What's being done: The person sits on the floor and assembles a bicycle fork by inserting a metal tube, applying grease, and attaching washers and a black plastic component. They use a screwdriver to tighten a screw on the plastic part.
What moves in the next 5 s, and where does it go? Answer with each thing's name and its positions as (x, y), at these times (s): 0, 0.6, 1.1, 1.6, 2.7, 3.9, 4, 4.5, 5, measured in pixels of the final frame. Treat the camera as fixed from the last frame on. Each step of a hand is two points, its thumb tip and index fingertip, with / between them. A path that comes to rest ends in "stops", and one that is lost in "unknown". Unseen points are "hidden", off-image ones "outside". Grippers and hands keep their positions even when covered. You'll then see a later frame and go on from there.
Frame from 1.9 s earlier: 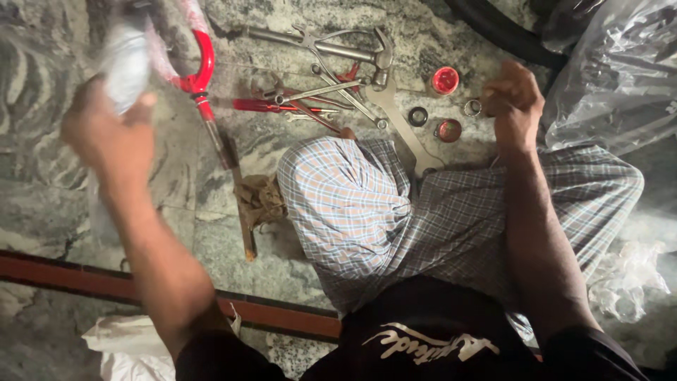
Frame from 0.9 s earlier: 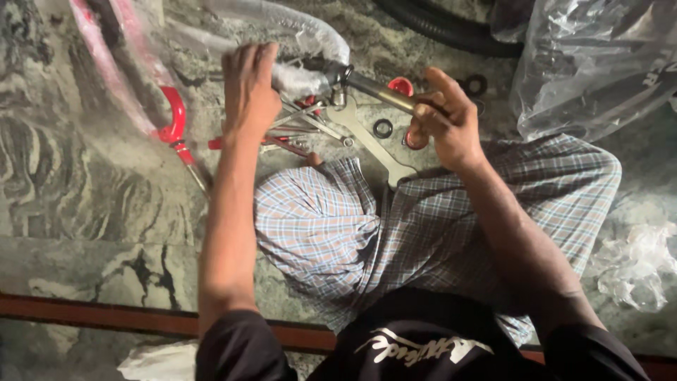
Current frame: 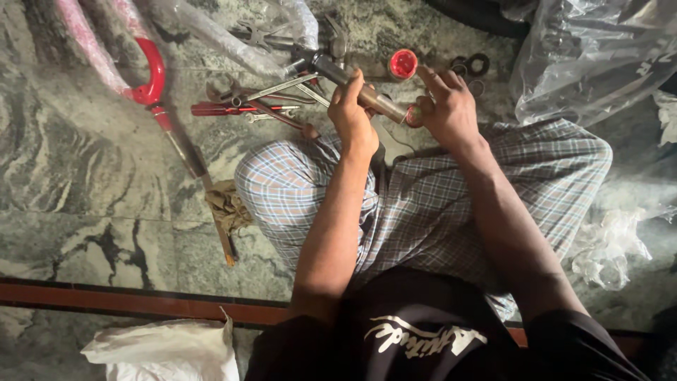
right hand: (425, 97)/(421, 65) (409, 92)/(401, 67) (420, 89)/(402, 74) (435, 118)/(424, 108) (425, 130)/(405, 109) (417, 140)/(421, 105) (414, 137)/(415, 99) (437, 118)/(420, 96) (434, 125)/(421, 102)

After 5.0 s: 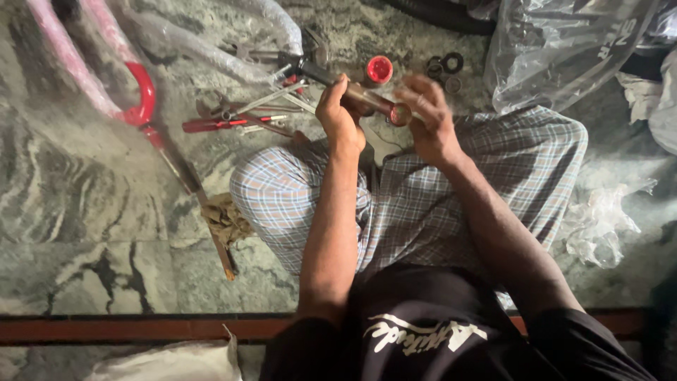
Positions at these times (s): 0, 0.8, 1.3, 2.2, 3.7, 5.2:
bubble-wrapped black bicycle fork: (290, 64) (284, 70) (276, 73) (277, 76) (289, 44) (297, 46)
left hand: (340, 80)/(345, 78) (324, 69)/(331, 74) (316, 73)/(329, 86) (309, 75)/(324, 90) (341, 49)/(338, 54) (353, 58)/(355, 57)
right hand: (413, 121)/(397, 100) (401, 135)/(383, 131) (380, 145)/(369, 115) (388, 150)/(378, 123) (457, 66)/(461, 35) (453, 86)/(456, 49)

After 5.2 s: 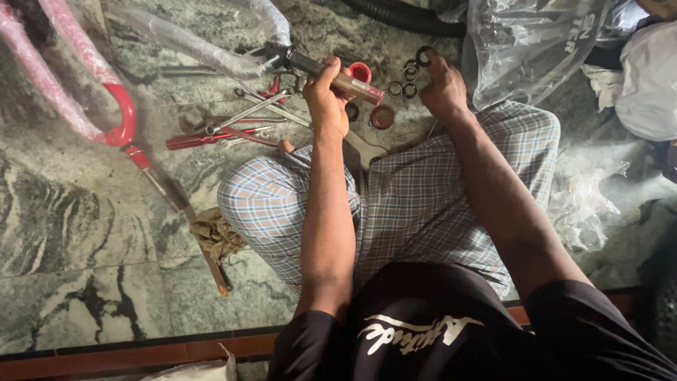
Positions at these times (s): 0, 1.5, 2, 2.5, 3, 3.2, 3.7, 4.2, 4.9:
bubble-wrapped black bicycle fork: (277, 55) (288, 43) (297, 47) (299, 52) (304, 64) (304, 70) (304, 72) (185, 28) (41, 150)
small metal bearing ring: hidden (395, 81) (367, 76) (342, 72) (320, 68) (319, 73) (325, 71) (226, 8) (52, 133)
left hand: (333, 62)/(334, 62) (347, 60)/(349, 55) (345, 53)/(361, 61) (362, 76)/(369, 94) (332, 71)/(341, 78) (317, 92)/(310, 89) (298, 81)/(299, 77) (202, 35)/(200, 26) (96, 158)/(78, 164)
right hand: (429, 84)/(428, 48) (393, 101)/(409, 65) (376, 88)/(372, 49) (370, 90)/(369, 38) (375, 109)/(365, 57) (383, 103)/(369, 55) (391, 89)/(377, 44) (381, 78)/(383, 64) (349, 98)/(345, 80)

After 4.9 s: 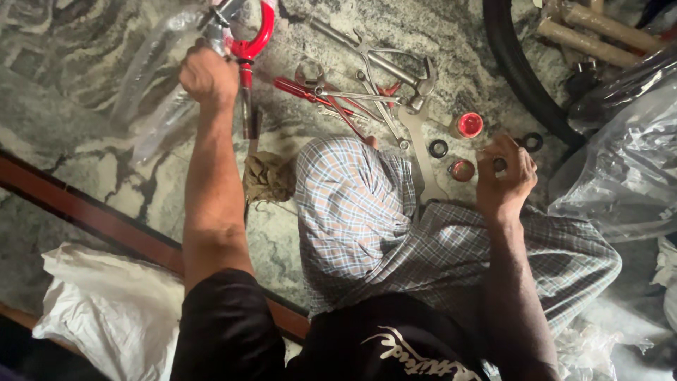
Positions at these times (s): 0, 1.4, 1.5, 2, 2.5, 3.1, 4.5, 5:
bubble-wrapped black bicycle fork: (212, 26) (272, 34) stops
small metal bearing ring: (220, 16) (260, 22) stops
green grease jar lid: (461, 169) (461, 169) (461, 169) (461, 169) (461, 169) (461, 169) (482, 169) (498, 116)
brown rag: (269, 177) (269, 177) (269, 177) (269, 177) (269, 177) (388, 138) (443, 71) (468, 62)
left hand: (229, 56)/(213, 51) (467, 53)/(447, 49) (472, 87)/(454, 81) (414, 66)/(388, 74) (267, 177)/(254, 164) (374, 146)/(383, 119) (441, 55)/(448, 59) (472, 60)/(471, 63)
right hand: (486, 154)/(496, 138) (489, 159)/(507, 137) (506, 157)/(519, 136) (538, 163)/(535, 135) (518, 143)/(521, 121) (440, 188)/(484, 143) (486, 175)/(491, 147) (482, 122)/(506, 122)

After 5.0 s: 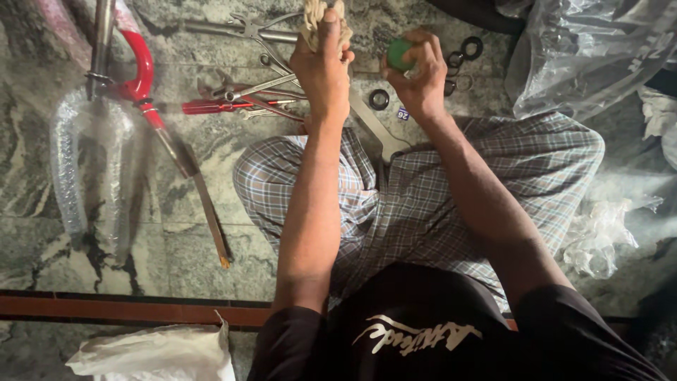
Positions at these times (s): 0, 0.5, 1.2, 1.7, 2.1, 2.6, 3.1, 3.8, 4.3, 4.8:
green grease jar lid: (400, 54) hidden hidden (425, 66) stops
brown rag: (323, 23) (350, 25) (413, 40) (421, 143) (455, 146) stops
large translucent plastic bag: (590, 55) (590, 55) (590, 55) (590, 55) (586, 54) (593, 53) (489, 43) (519, 97) outside outside
black plastic chain guard: (608, 51) (608, 51) (608, 51) (608, 51) (622, 41) (647, 40) (569, 45) (610, 122) (654, 53) outside
left hand: (330, 17)/(336, 17) (361, 20)/(360, 21) (400, 43)/(404, 37) (432, 130)/(425, 116) (449, 110)/(441, 82) (449, 111)/(439, 86) (423, 84)/(411, 33) (434, 108)/(434, 76) (180, 37)/(181, 22) (275, 16)/outside
right hand: (387, 67)/(408, 58) (377, 81)/(386, 47) (421, 71)/(423, 46) (578, 35)/(591, 13) outside outside (560, 81)/(548, 47) outside outside outside

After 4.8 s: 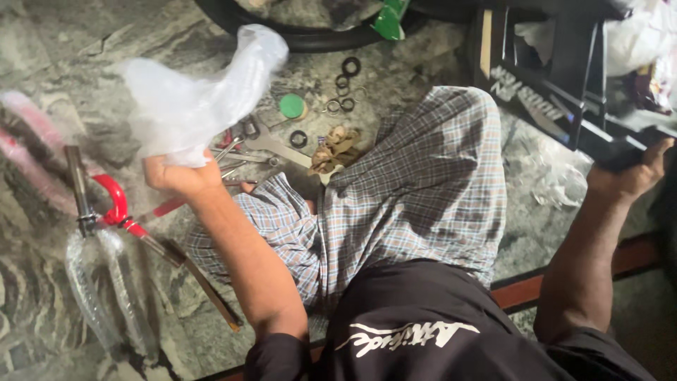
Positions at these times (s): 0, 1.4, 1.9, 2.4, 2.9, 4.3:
large translucent plastic bag: (201, 95) (426, 172) (422, 168) (444, 175) (365, 164) (343, 95)
black plastic chain guard: (561, 85) (648, 282) (643, 296) stops
crumpled clear plastic wrapper: (559, 178) (559, 178) (559, 178) (469, 107) (390, 121) (495, 89)
left hand: (157, 144)/(152, 116) (450, 196)/(448, 186) (454, 188)/(457, 156) (438, 158)/(433, 123) (365, 147)/(366, 124) (312, 110)/(298, 104)
right hand: (670, 136)/(650, 123) outside (577, 193)/(604, 182) (444, 163)/(442, 133) (385, 162)/(371, 136) (483, 84)/(485, 70)

